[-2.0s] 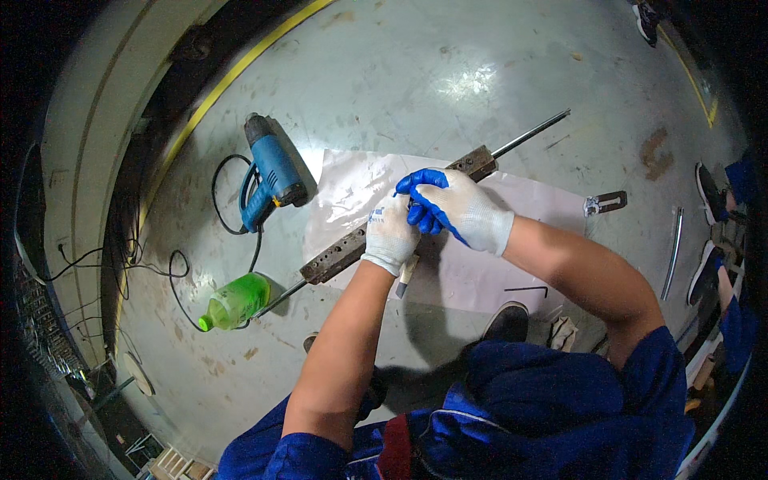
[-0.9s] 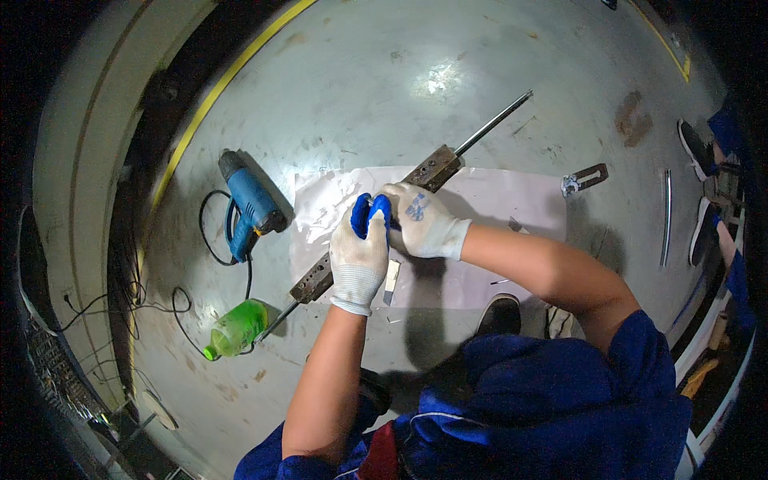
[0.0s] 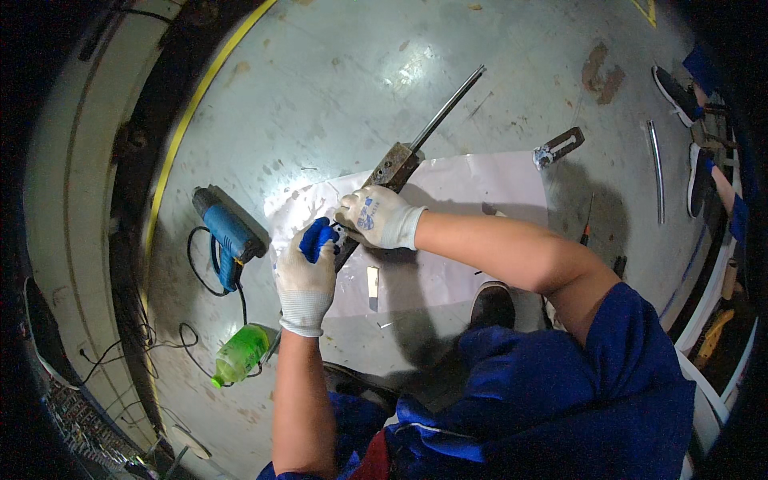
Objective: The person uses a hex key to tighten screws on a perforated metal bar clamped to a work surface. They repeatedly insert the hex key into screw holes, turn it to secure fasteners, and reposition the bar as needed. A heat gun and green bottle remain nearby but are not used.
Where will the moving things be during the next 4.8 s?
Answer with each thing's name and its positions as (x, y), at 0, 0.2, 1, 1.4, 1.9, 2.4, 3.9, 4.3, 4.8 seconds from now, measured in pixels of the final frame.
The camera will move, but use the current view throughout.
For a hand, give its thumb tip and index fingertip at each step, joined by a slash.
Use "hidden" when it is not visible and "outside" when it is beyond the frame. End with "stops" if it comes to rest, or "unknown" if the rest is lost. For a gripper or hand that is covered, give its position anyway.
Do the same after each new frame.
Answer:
perforated metal bar with rod: (348, 226) (347, 227) (352, 230) (352, 231) (349, 231) (326, 247) (350, 235) stops
left hand: (326, 243)/(317, 228) (329, 249)/(322, 231) (315, 221)/(322, 238) (337, 243)/(334, 229) (347, 232)/(335, 233) (314, 239)/(321, 219) (360, 217)/(349, 224) (355, 216)/(354, 226) (356, 226)/(342, 229)
right hand: (348, 232)/(347, 219) (347, 231)/(345, 219) (349, 226)/(347, 217) (349, 227)/(347, 217) (352, 228)/(352, 218) (351, 231)/(343, 222) (376, 218)/(374, 204) (377, 234)/(378, 226) (374, 260)/(383, 257)

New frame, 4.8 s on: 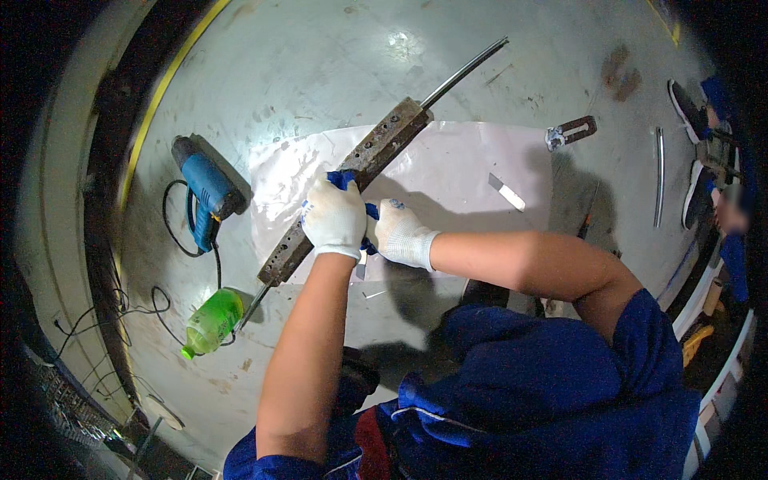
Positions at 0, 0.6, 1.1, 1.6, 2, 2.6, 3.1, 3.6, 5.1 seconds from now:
perforated metal bar with rod: (343, 190) (343, 190) (343, 185) (349, 187) (349, 187) (343, 189) (341, 192) (335, 200) (318, 214)
left hand: (350, 184)/(334, 186) (340, 185)/(333, 182) (339, 180)/(339, 176) (290, 186)/(289, 181) (334, 214)/(341, 213) (332, 219)/(332, 212) (328, 220)/(323, 211) (312, 276)/(307, 250) (329, 303)/(333, 284)
right hand: (364, 224)/(374, 221) (362, 208)/(368, 205) (368, 223)/(373, 218) (369, 233)/(368, 196) (373, 234)/(371, 220) (366, 202)/(365, 189) (367, 198)/(366, 188) (365, 178)/(359, 173) (373, 235)/(377, 220)

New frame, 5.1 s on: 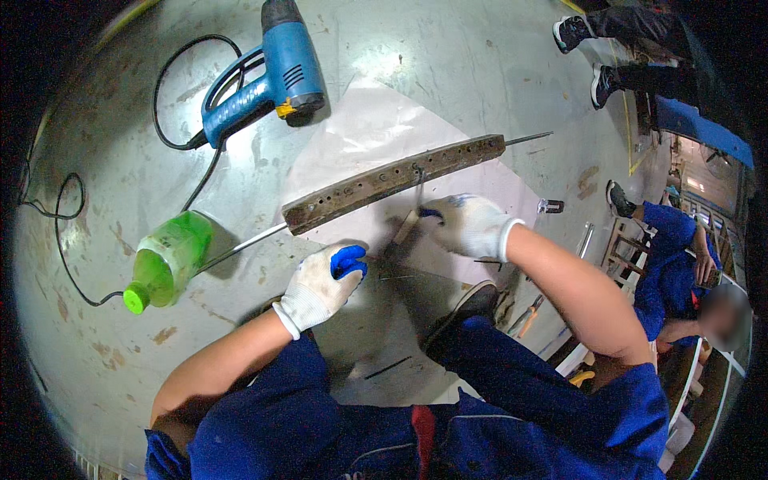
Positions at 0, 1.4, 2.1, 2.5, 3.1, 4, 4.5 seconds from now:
large hex key: (419, 186) (429, 175) (398, 150) (378, 136) (438, 152) (430, 160) (426, 165)
left hand: (360, 274)/(361, 254) (361, 272)/(362, 252) (363, 275)/(363, 255) (367, 276)/(367, 257) (366, 275)/(365, 255) (366, 276)/(365, 256) (360, 264)/(356, 234)
right hand: (430, 220)/(424, 209) (439, 200)/(435, 187) (431, 161)/(427, 147) (410, 177)/(398, 157) (450, 161)/(447, 151) (388, 217)/(374, 198) (445, 177)/(458, 155)

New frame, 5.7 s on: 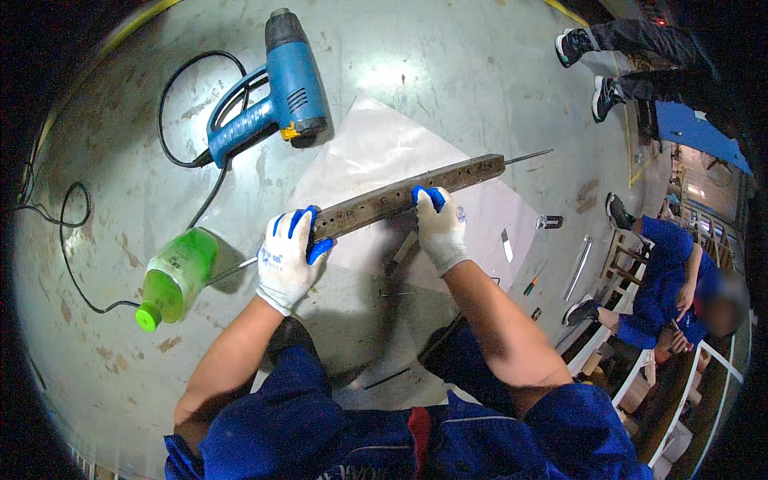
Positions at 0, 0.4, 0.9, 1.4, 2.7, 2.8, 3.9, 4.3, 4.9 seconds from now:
large hex key: hidden hidden hidden hidden (366, 235) (366, 235) (393, 154) (412, 202) (409, 205)
left hand: (327, 243)/(312, 208) (328, 241)/(312, 205) (325, 242)/(311, 205) (326, 243)/(312, 205) (358, 270)/(348, 244) (358, 267)/(351, 246) (332, 230)/(322, 198) (368, 256)/(360, 223) (385, 244)/(388, 213)
right hand: (418, 192)/(422, 203) (423, 191)/(427, 194) (407, 210)/(405, 199) (400, 212)/(398, 205) (383, 206)/(373, 208) (381, 209)/(371, 211) (408, 184)/(421, 190) (444, 221)/(449, 213) (431, 222)/(434, 217)

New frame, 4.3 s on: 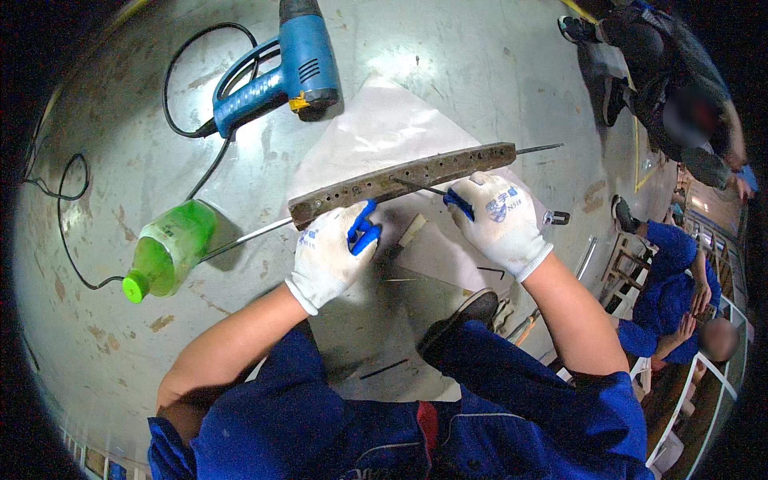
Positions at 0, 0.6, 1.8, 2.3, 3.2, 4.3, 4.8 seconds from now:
large hex key: (421, 186) (419, 187) (413, 186) hidden hidden (403, 182) (410, 177)
left hand: (372, 238)/(366, 204) (391, 226)/(396, 194) (393, 200)/(404, 183) (397, 201)/(410, 183) (399, 195)/(404, 189) (388, 212)/(387, 179) (402, 262)/(405, 239)
right hand: (454, 205)/(459, 199) (441, 205)/(444, 200) (438, 215)/(424, 190) (422, 201)/(410, 190) (425, 215)/(411, 200) (431, 173)/(414, 184) (427, 176)/(437, 190)

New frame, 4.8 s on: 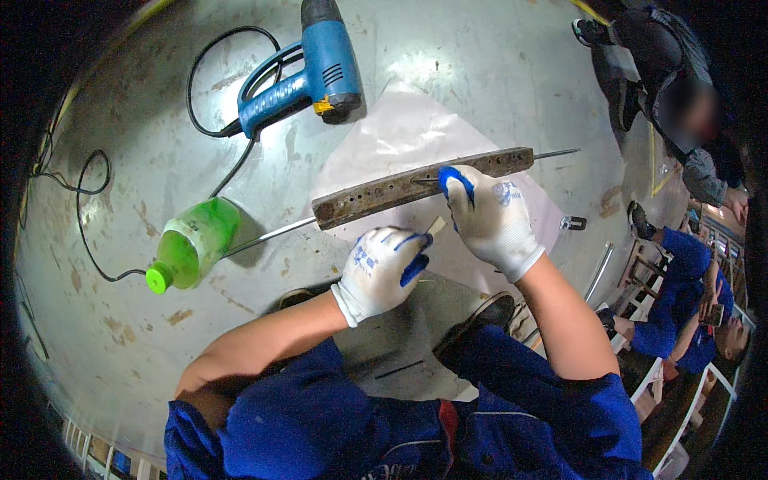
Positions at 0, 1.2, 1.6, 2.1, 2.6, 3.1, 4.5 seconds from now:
left hand: (421, 263)/(425, 241) (419, 207)/(427, 183) (419, 205)/(425, 186) (415, 199)/(422, 179) (417, 198)/(420, 185) (425, 201)/(430, 184) (430, 219)/(433, 198)
right hand: (446, 179)/(456, 193) (455, 185)/(436, 181) (429, 193)/(424, 183) (449, 183)/(428, 177) (436, 163)/(420, 176) (437, 209)/(450, 214) (445, 233)/(444, 204)

